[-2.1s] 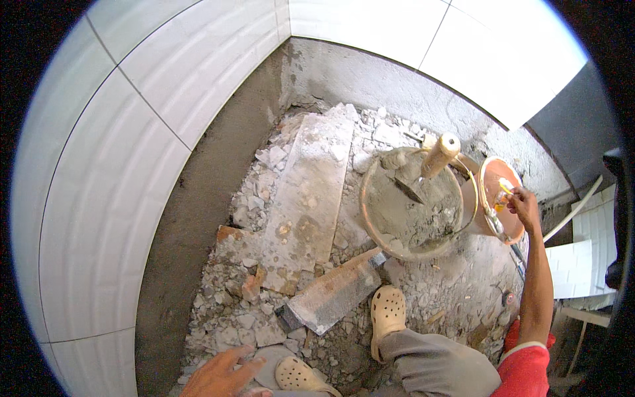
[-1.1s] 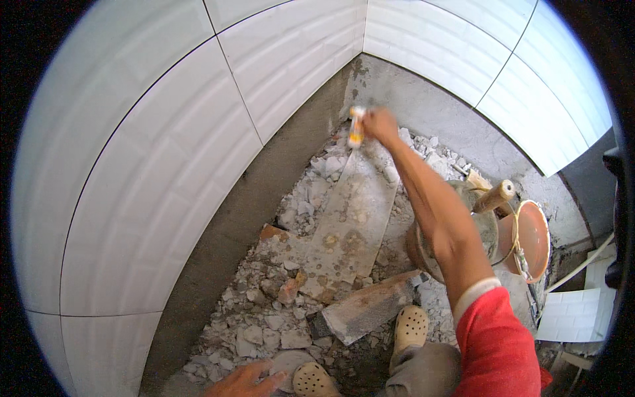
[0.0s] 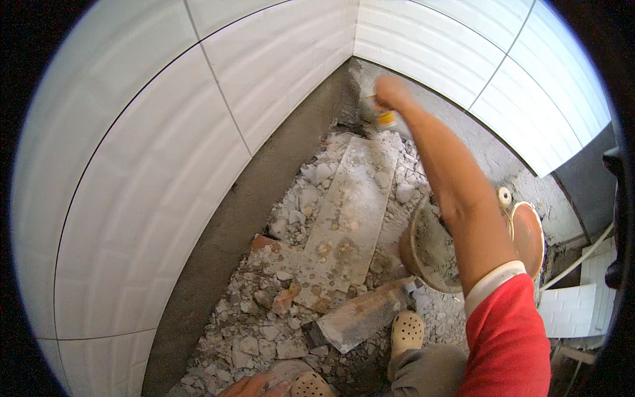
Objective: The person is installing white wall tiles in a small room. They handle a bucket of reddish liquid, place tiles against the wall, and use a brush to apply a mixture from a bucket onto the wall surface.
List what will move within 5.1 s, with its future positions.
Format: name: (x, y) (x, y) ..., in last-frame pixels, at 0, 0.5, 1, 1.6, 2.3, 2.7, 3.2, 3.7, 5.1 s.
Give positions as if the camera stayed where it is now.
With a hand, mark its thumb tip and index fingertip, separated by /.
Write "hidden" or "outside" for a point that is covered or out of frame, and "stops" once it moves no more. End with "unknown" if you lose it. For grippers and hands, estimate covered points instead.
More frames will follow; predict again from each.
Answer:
small white and yellow plastic cup: (383, 114) (441, 121) (535, 201) (505, 173) (465, 143) (476, 147) (443, 138) (514, 178) (492, 175)
left hand: outside/(281, 390) outside/(289, 392) outside/(284, 390) (218, 175)/(223, 124) (195, 183)/(206, 124) (199, 184)/(213, 127) stops
right hand: (379, 102)/(384, 99) (443, 110)/(446, 111) (545, 198)/(545, 204) (517, 251)/(517, 249) (473, 134)/(476, 141) (485, 144)/(485, 145) (448, 129)/(448, 126) (521, 180)/(522, 181) (502, 171)/(502, 171)

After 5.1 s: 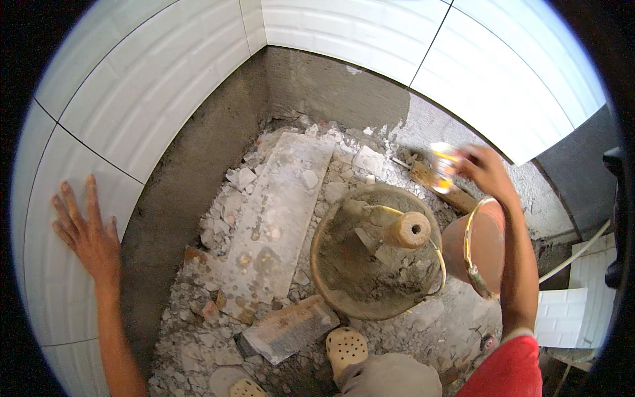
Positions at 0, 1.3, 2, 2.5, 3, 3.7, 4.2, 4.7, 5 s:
small white and yellow plastic cup: (443, 167) (477, 166) (513, 164) (492, 268) (502, 239) (469, 153) (429, 173) (435, 154) (442, 158)
right hand: (458, 161)/(459, 161) (481, 162)/(485, 162) (519, 172)/(522, 173) (493, 255)/(493, 253) (516, 242)/(513, 242) (474, 148)/(473, 154) (443, 166)/(443, 169) (444, 155)/(444, 153) (453, 152)/(453, 156)

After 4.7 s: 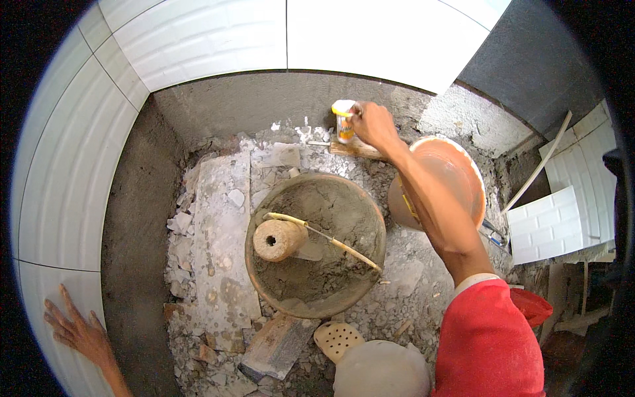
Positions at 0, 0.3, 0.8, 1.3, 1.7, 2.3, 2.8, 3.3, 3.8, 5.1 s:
small white and yellow plastic cup: (344, 121) (355, 121) (361, 136) (279, 105) (385, 97) (463, 203) (453, 186) (475, 101) (151, 278) (132, 321)
right hand: (354, 118)/(354, 115) (364, 110)/(367, 114) (373, 133)/(372, 127) (277, 95)/(278, 90) (396, 102)/(401, 98) (449, 186)/(450, 185) (465, 175)/(465, 177) (509, 105)/(499, 98) (151, 264)/(154, 255) (131, 319)/(132, 311)

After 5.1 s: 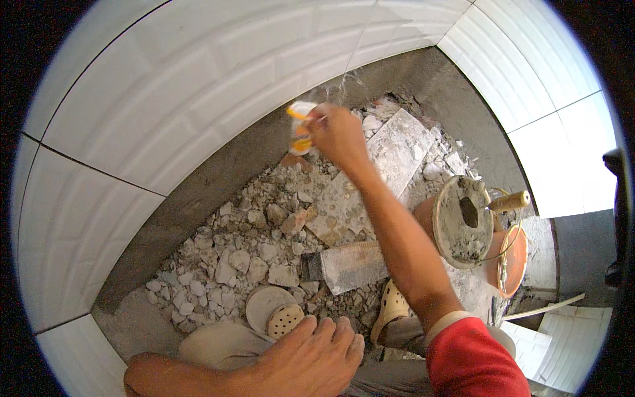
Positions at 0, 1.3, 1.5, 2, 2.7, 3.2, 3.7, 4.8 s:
small white and yellow plastic cup: (302, 127) (420, 246) (569, 243) (554, 252) (537, 262) (300, 246) (136, 279) (283, 184)
left hand: (341, 377)/(355, 339) outside outside/(405, 375) (410, 380)/(419, 349) (432, 371)/(431, 357) outside outside outside
right hand: (310, 126)/(314, 122) (449, 258)/(445, 247) (574, 261)/(571, 255) (505, 262)/(505, 263) (547, 270)/(546, 265) (316, 246)/(314, 237) (143, 279)/(139, 268) (301, 190)/(298, 183)

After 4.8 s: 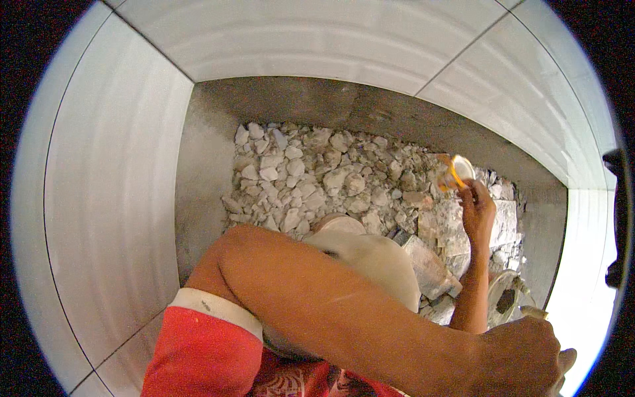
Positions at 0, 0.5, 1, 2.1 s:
small white and yellow plastic cup: (457, 173) (499, 273) (519, 372) (494, 371)
left hand: (530, 386)/(528, 375) (476, 363)/(490, 355) (439, 357)/(463, 345) (444, 356)/(464, 347)
right hand: (466, 188)/(465, 181) (499, 293)/(501, 289) (516, 386)/(516, 382) (494, 377)/(493, 376)

